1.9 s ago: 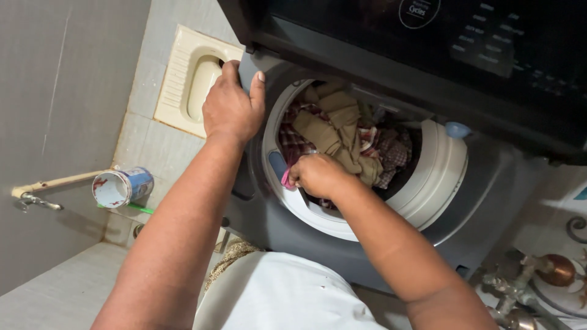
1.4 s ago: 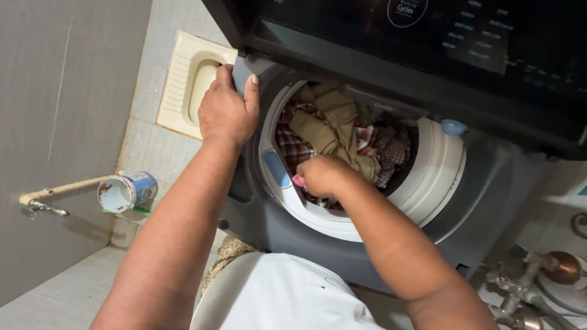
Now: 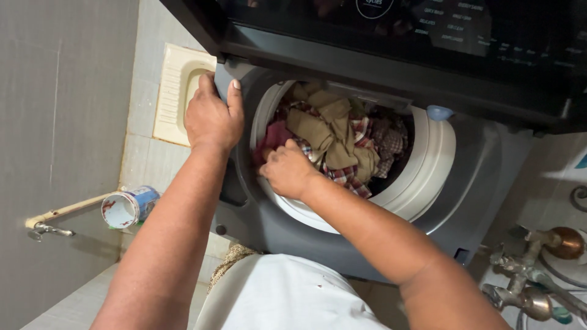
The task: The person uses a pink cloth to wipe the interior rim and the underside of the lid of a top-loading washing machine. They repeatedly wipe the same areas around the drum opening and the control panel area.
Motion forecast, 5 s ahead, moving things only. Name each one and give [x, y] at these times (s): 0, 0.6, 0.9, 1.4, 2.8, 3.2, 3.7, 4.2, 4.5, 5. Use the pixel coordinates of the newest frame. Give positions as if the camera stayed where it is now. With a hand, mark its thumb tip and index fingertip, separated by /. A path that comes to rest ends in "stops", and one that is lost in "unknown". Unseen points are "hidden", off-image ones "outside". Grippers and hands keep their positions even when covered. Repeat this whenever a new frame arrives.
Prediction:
pink cloth: [273, 139] [267, 134] [267, 131] [266, 149] [262, 144] [263, 144] [257, 140] [258, 149] [259, 156] [260, 147]
right hand: [271, 176]/[270, 177] [264, 164]/[262, 158] [258, 168]/[257, 162] [272, 184]/[270, 187] [274, 167]/[274, 156] [276, 166]/[274, 152] [265, 157]/[262, 145] [262, 179]/[253, 167] [264, 182]/[258, 177] [258, 164]/[255, 162]

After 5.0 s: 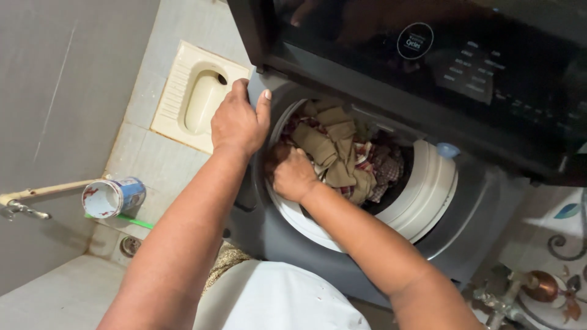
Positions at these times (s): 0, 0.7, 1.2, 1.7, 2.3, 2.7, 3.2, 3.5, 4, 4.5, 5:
pink cloth: [274, 158] [290, 209] [399, 243] [394, 257] [410, 261] [434, 269] [426, 275] outside [466, 288] [464, 280] [453, 297]
right hand: [271, 174]/[267, 171] [305, 218]/[296, 210] [398, 262]/[400, 246] [371, 267]/[372, 253] [391, 283]/[395, 263] [411, 277]/[441, 261] [411, 291]/[433, 275] [470, 328]/[486, 318] [465, 303]/[477, 278] [462, 279]/[470, 270] [454, 293]/[459, 272]

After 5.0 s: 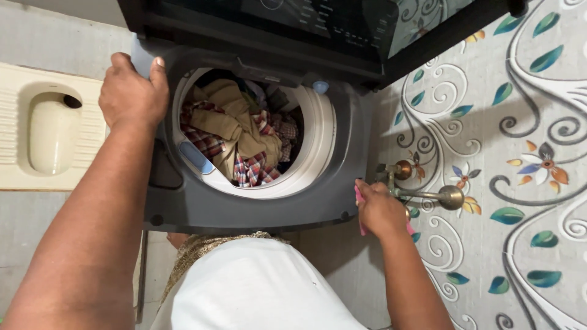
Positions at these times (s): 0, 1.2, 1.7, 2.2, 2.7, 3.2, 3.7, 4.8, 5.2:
pink cloth: [360, 204] [362, 211] [354, 206] [361, 202] [389, 176] [366, 201] [356, 208] [359, 207] [358, 200]
right hand: [360, 200]/[358, 185] [359, 193]/[359, 186] [356, 188]/[359, 179] [358, 187]/[363, 183] [398, 169]/[404, 169] [363, 197]/[369, 182] [354, 203]/[360, 185] [358, 189]/[363, 190] [362, 187]/[364, 181]

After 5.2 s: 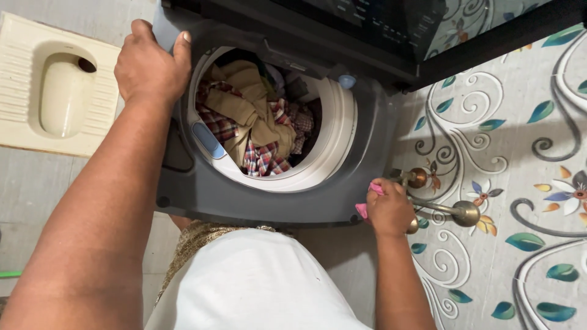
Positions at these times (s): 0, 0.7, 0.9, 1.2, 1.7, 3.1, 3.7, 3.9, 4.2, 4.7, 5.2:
pink cloth: [369, 200] [369, 203] [367, 210] [366, 226] [377, 242] [287, 202] [289, 204] [236, 182] [173, 129] [178, 22] [178, 26]
left hand: [184, 38]/[146, 35] [184, 38]/[143, 31] [182, 37]/[140, 29] [179, 37]/[140, 32] [177, 32]/[136, 31] [180, 33]/[136, 4] [270, 198]/[270, 186] [211, 181]/[213, 174] [154, 131]/[141, 110] [154, 17]/[143, 19] [161, 29]/[136, 28]
right hand: [375, 188]/[377, 182] [376, 191]/[376, 184] [374, 199]/[372, 187] [368, 206]/[371, 184] [368, 229]/[366, 194] [280, 219]/[285, 179] [343, 187]/[346, 146] [368, 171]/[384, 151] [356, 169]/[375, 154] [350, 173]/[369, 160] [348, 177]/[368, 164]

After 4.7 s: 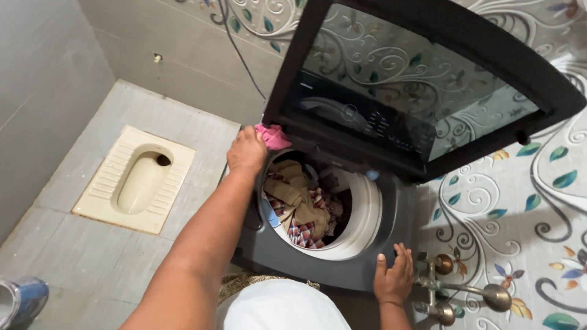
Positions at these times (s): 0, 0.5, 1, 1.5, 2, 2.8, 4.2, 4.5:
pink cloth: [272, 138] [272, 140] [249, 186] [217, 178] outside [268, 109] [302, 63] [283, 119]
left hand: [261, 134]/[252, 134] [264, 141]/[247, 139] [240, 193]/[223, 199] [210, 175]/[207, 180] [294, 2]/outside [273, 118]/[267, 121] [298, 76]/[294, 62] [277, 127]/[279, 118]
right hand: [381, 255]/[398, 245] [380, 258]/[396, 249] [382, 256]/[398, 243] [399, 230]/[419, 222] [388, 227]/[410, 222] stops

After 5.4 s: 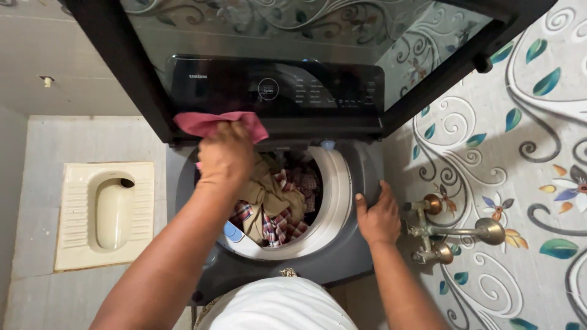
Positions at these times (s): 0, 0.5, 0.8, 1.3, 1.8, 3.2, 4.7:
pink cloth: [221, 125] [291, 125] [337, 124] [373, 123] [352, 123] [192, 148] [207, 144]
left hand: [239, 136]/[232, 131] [307, 137]/[299, 128] [354, 139]/[347, 129] [385, 141]/[382, 130] [354, 141]/[357, 129] [194, 171]/[192, 150] [212, 144]/[202, 137]

